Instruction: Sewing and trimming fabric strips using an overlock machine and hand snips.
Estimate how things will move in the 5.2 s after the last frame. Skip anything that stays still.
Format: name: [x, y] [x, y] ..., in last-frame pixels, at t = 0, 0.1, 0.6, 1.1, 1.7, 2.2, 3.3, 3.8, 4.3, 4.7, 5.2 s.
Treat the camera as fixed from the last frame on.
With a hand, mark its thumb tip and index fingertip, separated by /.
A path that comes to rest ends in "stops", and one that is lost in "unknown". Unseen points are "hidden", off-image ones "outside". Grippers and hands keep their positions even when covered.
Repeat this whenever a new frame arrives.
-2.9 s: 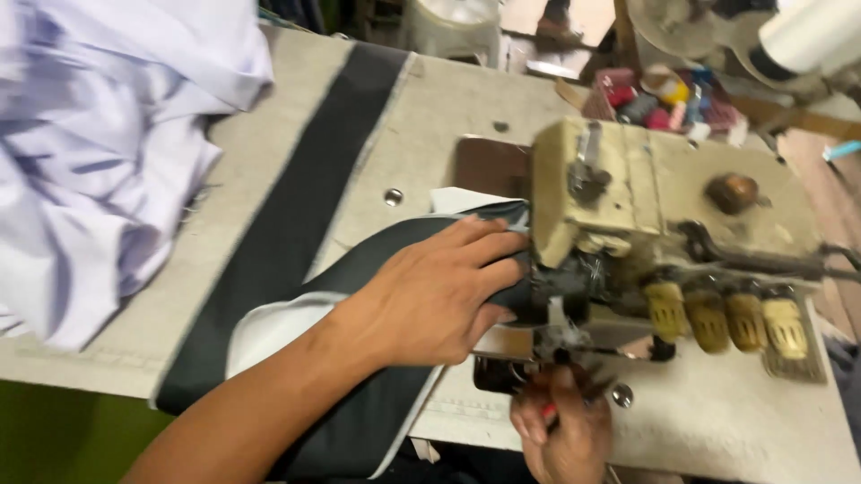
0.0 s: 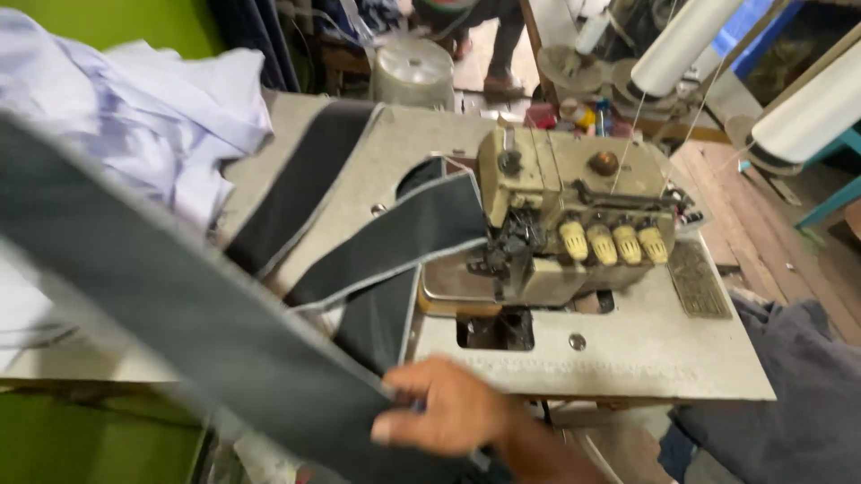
thread snips with red and blue handles: [408, 401] [412, 394] [493, 386] [500, 364] [519, 362] [520, 369] [528, 326] [526, 341] [542, 373] [525, 382] [497, 397]
long dark fabric strip with white backing: [188, 316] [250, 305] [241, 272] [234, 258] [268, 264] [254, 265] [258, 247] [235, 244] [284, 291] [262, 379] [228, 407]
dark fabric strip with white edging: [303, 181] [303, 181] [303, 181] [303, 181] [303, 181] [303, 181] [303, 181] [303, 181] [303, 181] [303, 181] [249, 200]
left hand: [86, 332]/[121, 229] [137, 333]/[168, 229] [426, 375]/[444, 344] [423, 300]/[389, 319] [480, 299]/[479, 293] [475, 341]/[496, 298] [486, 301]/[487, 271] [468, 248]/[478, 227] [224, 236]/[204, 199] [245, 242]/[211, 247] [188, 298]/[171, 275]
right hand: [374, 429]/[384, 426] [393, 412]/[418, 406] [472, 400]/[472, 397] [466, 362]/[458, 365] [496, 361]/[493, 384] [497, 365]/[494, 390] [500, 327]/[488, 363] [518, 350]/[507, 365] [518, 360]/[495, 370] unknown

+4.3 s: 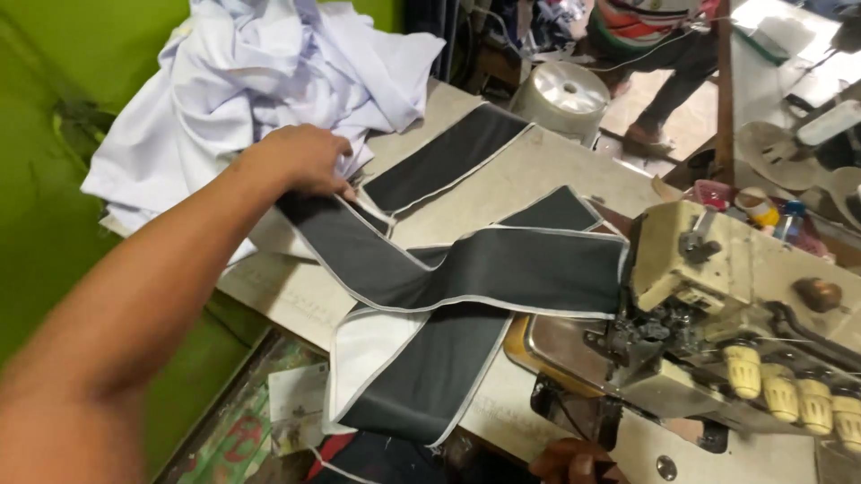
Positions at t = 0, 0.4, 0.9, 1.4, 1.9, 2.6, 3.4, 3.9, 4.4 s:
thread snips with red and blue handles: [603, 471] [585, 475] [557, 482] [273, 473] outside outside outside hidden hidden
long dark fabric strip with white backing: [377, 269] [326, 342] [290, 355] [364, 375] [342, 381] [326, 390] [315, 406] [303, 453] [328, 449]
dark fabric strip with white edging: [444, 159] [444, 159] [411, 169] [291, 273] [257, 302] [248, 312] [226, 327] [169, 399] [193, 395]
left hand: [349, 198]/[343, 158] [363, 210]/[331, 202] [298, 243]/[291, 215] [122, 436]/[114, 441] outside/[109, 483] outside outside outside outside

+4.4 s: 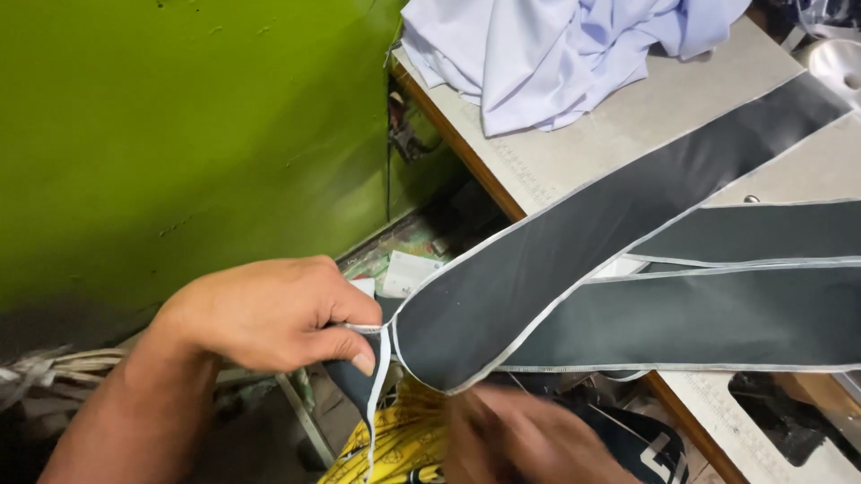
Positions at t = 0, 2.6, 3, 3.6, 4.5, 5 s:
thread snips with red and blue handles: hidden hidden hidden [667, 320] [763, 413] [574, 387]
long dark fabric strip with white backing: [646, 323] hidden hidden [492, 238] [591, 225] [591, 205]
dark fabric strip with white edging: [605, 222] hidden hidden [695, 124] stops

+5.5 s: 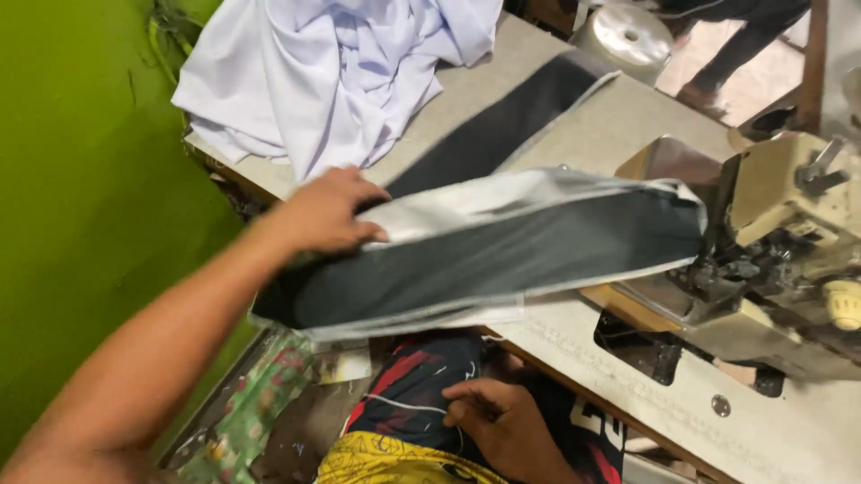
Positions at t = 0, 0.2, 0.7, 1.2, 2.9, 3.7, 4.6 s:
thread snips with red and blue handles: [484, 400] [493, 397] [519, 387] [512, 391] hidden hidden hidden
long dark fabric strip with white backing: [444, 255] [475, 262] [557, 267] [478, 323] [521, 256] [489, 238] [522, 197]
left hand: [385, 231]/[382, 197] [373, 168]/[373, 180] [575, 64]/[557, 72] [511, 222]/[491, 226] [711, 101]/[713, 88] [649, 341]/[671, 290] [676, 277]/[659, 270]
right hand: [451, 403]/[444, 397] [454, 403]/[444, 399] [506, 365]/[518, 302] [490, 394]/[489, 375] [484, 407]/[483, 395] [626, 362]/[627, 372] [608, 327]/[587, 375]

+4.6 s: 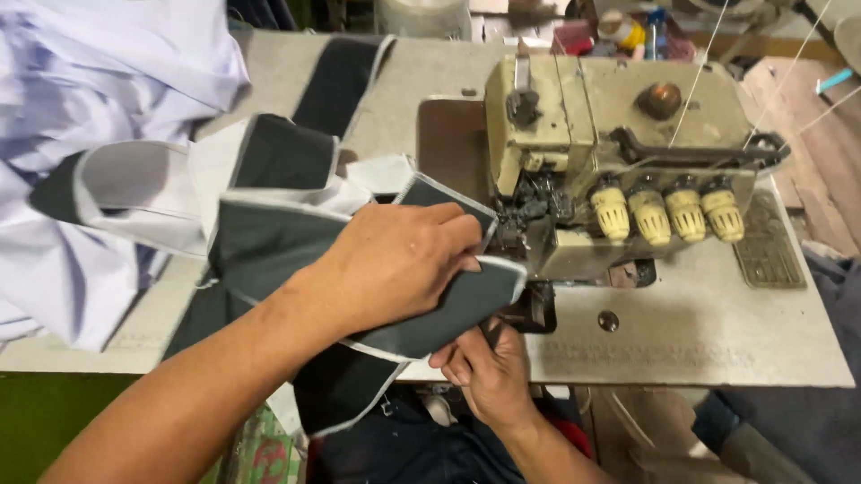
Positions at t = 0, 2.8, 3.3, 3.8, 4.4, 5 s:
long dark fabric strip with white backing: [289, 249] [456, 402] [395, 378] [386, 434] outside [403, 448]
left hand: [473, 251]/[454, 253] [274, 428]/[265, 430] [338, 430]/[339, 419] [266, 479]/[292, 463] [246, 439]/[283, 443] [356, 376]/[368, 344]

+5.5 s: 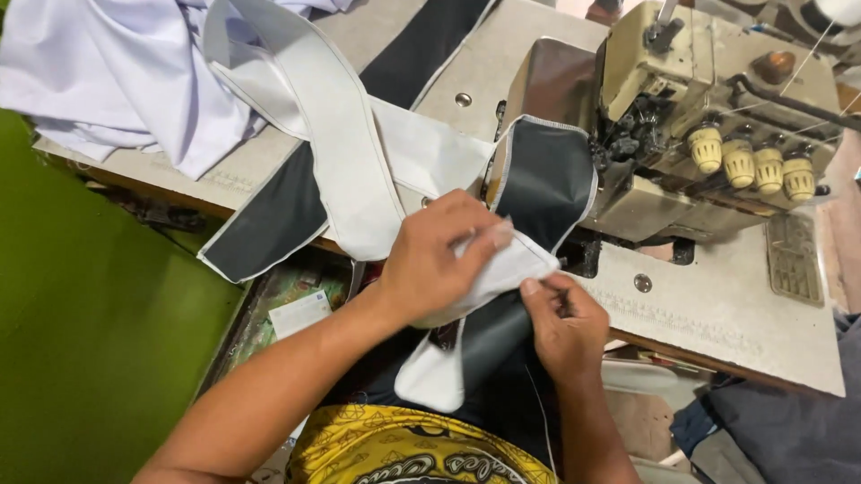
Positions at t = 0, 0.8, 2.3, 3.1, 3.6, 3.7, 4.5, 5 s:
thread snips with red and blue handles: [561, 304] hidden [540, 292] [496, 333] [552, 309] [553, 309] [573, 303] [571, 302]
long dark fabric strip with white backing: [478, 323] [554, 294] [519, 139] [466, 125] [434, 145] [432, 152] [423, 173] [425, 177]
left hand: [506, 233]/[511, 227] [608, 324]/[607, 295] [629, 223]/[616, 211] [567, 161]/[546, 153] [581, 177]/[568, 161] [602, 164]/[582, 167] [585, 204]/[588, 179] [580, 225]/[586, 183]
right hand: [532, 283]/[537, 283] [618, 364]/[611, 367] [574, 261]/[568, 255] [495, 269]/[485, 237] [547, 251]/[556, 276] [553, 253]/[559, 278] [578, 251]/[567, 267] [581, 258]/[572, 276]

